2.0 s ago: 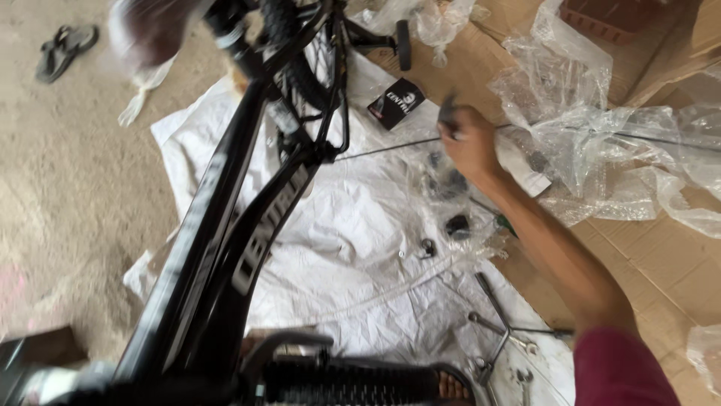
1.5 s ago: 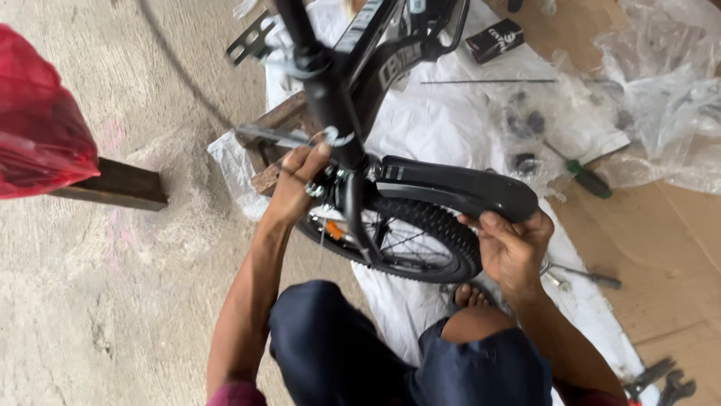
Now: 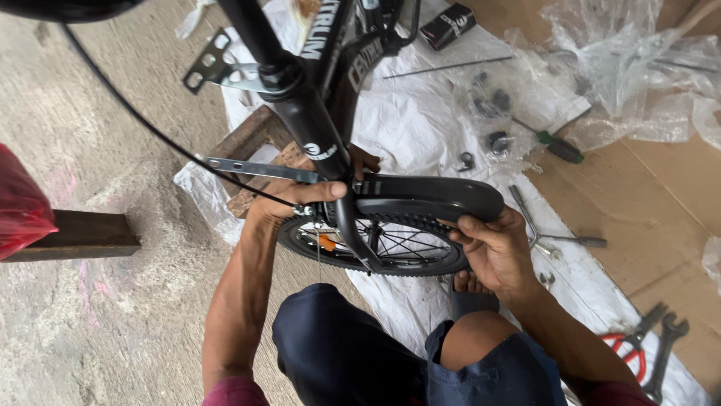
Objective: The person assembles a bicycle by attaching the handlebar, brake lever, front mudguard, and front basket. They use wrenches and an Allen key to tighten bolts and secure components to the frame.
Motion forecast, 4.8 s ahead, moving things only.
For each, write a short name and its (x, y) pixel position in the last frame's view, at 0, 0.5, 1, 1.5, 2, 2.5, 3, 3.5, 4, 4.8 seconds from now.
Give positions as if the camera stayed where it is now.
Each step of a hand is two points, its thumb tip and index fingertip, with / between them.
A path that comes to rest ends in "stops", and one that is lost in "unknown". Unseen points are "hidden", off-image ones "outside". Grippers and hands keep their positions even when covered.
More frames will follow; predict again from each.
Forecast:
black Centrum bicycle: (327, 152) (315, 154) (324, 147) (340, 137) (347, 132) stops
black plastic mudguard: (434, 195) (463, 188) (442, 190) (386, 205) stops
small metal nut: hidden (470, 159) (430, 167) (366, 180) (370, 178) (367, 175) hidden hidden hidden hidden
left hand: (346, 196)/(359, 175) (345, 201)/(355, 180) (346, 195)/(358, 173) (356, 179)/(368, 158) (360, 177)/(372, 151) stops
right hand: (465, 219)/(462, 210) (462, 162)/(460, 154) (443, 143)/(446, 141) (374, 186)/(378, 180) (379, 185)/(381, 170) (374, 177)/(379, 170) (378, 178)/(377, 170) (373, 177)/(383, 169) (373, 172)/(379, 157) (370, 168)/(374, 139)

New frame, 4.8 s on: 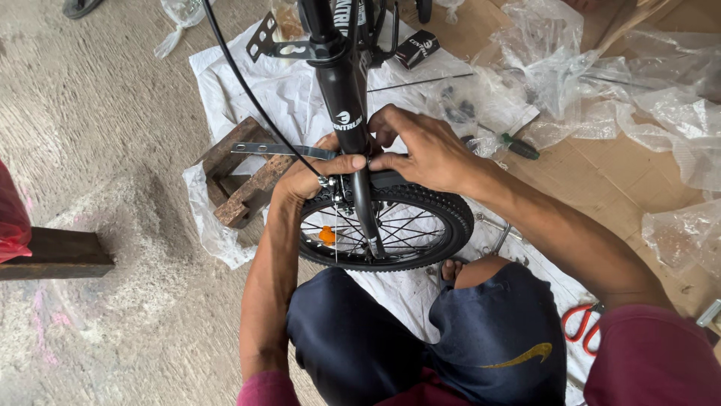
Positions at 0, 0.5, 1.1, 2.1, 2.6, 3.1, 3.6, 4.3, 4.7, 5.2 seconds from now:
black Centrum bicycle: (347, 122) (328, 137) (335, 131) (342, 123) stops
black plastic mudguard: (391, 178) (466, 166) (446, 154) stops
Y-shaped socket wrench: (505, 231) (513, 225) (527, 148) (479, 154) (484, 150) (479, 135) (475, 141) (476, 144) (474, 149) (480, 152)
left hand: (363, 162)/(370, 144) (326, 152)/(354, 164) (343, 153)/(357, 156) (337, 153)/(372, 153) stops
right hand: (375, 150)/(377, 125) (502, 225)/(485, 205) (488, 152)/(473, 132) (447, 167)/(425, 153) (444, 165)/(426, 158) (441, 160)/(425, 159) (440, 167)/(421, 154) stops

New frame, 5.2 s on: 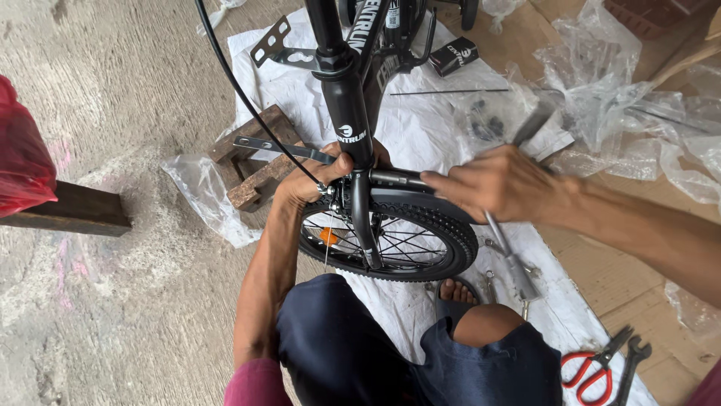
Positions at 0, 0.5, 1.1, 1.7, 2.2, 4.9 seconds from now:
Y-shaped socket wrench: (484, 189) (485, 189) (487, 188) (491, 184) (485, 172) (517, 296)
right hand: (450, 190)/(428, 176) (448, 187)/(427, 174) (452, 189)/(430, 174) (451, 182)/(431, 173) (445, 179)/(430, 176) (497, 287)/(499, 272)

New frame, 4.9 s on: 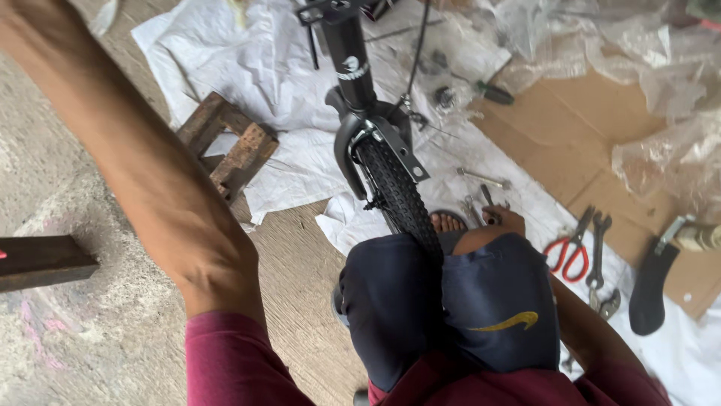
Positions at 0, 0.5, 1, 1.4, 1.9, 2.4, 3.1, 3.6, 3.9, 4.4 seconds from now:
black Centrum bicycle: hidden hidden (343, 75) (333, 81) (313, 40) (330, 96) (333, 65) stops
Y-shaped socket wrench: (491, 209) (495, 211) (512, 187) stops
right hand: (472, 207)/(471, 193) (479, 201)/(480, 196) (507, 187)/(501, 156) (401, 209)/(397, 199) (458, 207)/(447, 200) (431, 166)/(419, 154) (389, 152)/(389, 153) (384, 158)/(386, 157) (399, 142)/(405, 139) (390, 142)/(395, 147)

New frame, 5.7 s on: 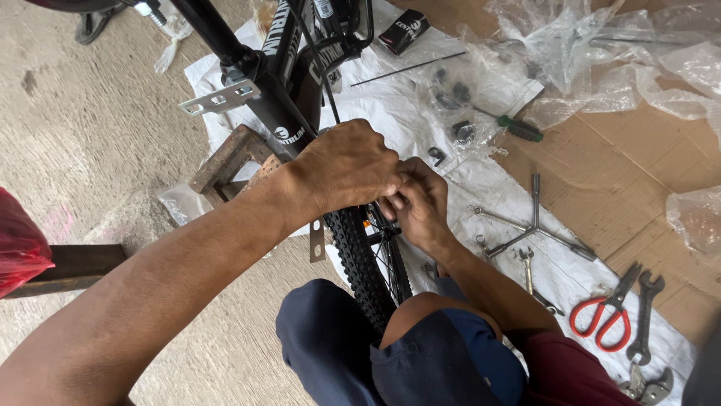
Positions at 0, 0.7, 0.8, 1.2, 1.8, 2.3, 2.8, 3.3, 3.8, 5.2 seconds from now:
left hand: (382, 181)/(354, 179) (379, 177)/(351, 183) (370, 183)/(340, 188) (398, 209)/(413, 191) (389, 170)/(398, 169) (398, 170)/(404, 172) (400, 169)/(405, 168) (395, 174)/(401, 174) (373, 247)/(361, 223) (506, 129)/(495, 109)
right hand: (398, 180)/(394, 182) (390, 176)/(385, 172) (396, 168)/(389, 167) (401, 177)/(403, 182) (405, 155)/(406, 152) (399, 162)/(394, 152) (408, 166)/(398, 165) (396, 164)/(400, 167) (462, 145)/(471, 153) (516, 177)/(510, 146)

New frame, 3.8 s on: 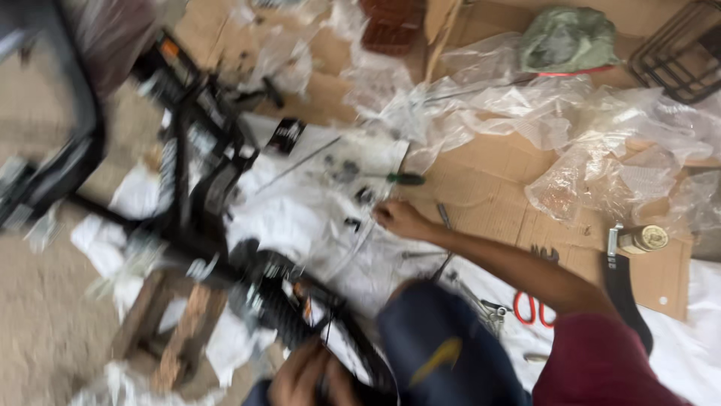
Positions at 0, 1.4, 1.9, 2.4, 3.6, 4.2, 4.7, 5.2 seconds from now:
brown perforated plastic tray: hidden (394, 151) (410, 194) stops
black wire basket: (679, 54) (679, 54) (705, 47) (622, 72) (454, 166) (368, 87) (416, 135) (356, 189)
black wire basket: (679, 54) (679, 54) (705, 47) (629, 69) (476, 153) (651, 97) (444, 106) (444, 106)
clear plastic wrapping strip: hidden hidden hidden hidden (624, 92) (541, 171) (591, 147) (572, 174)
left hand: (324, 335)/(304, 317) (392, 187)/(377, 175) unknown
right hand: (363, 213)/(373, 216) (416, 219)/(401, 198) (720, 45)/outside (695, 32)/(699, 34) (496, 142)/(488, 135) (625, 136)/(636, 143) (436, 211)/(432, 208) (499, 150)/(499, 144)

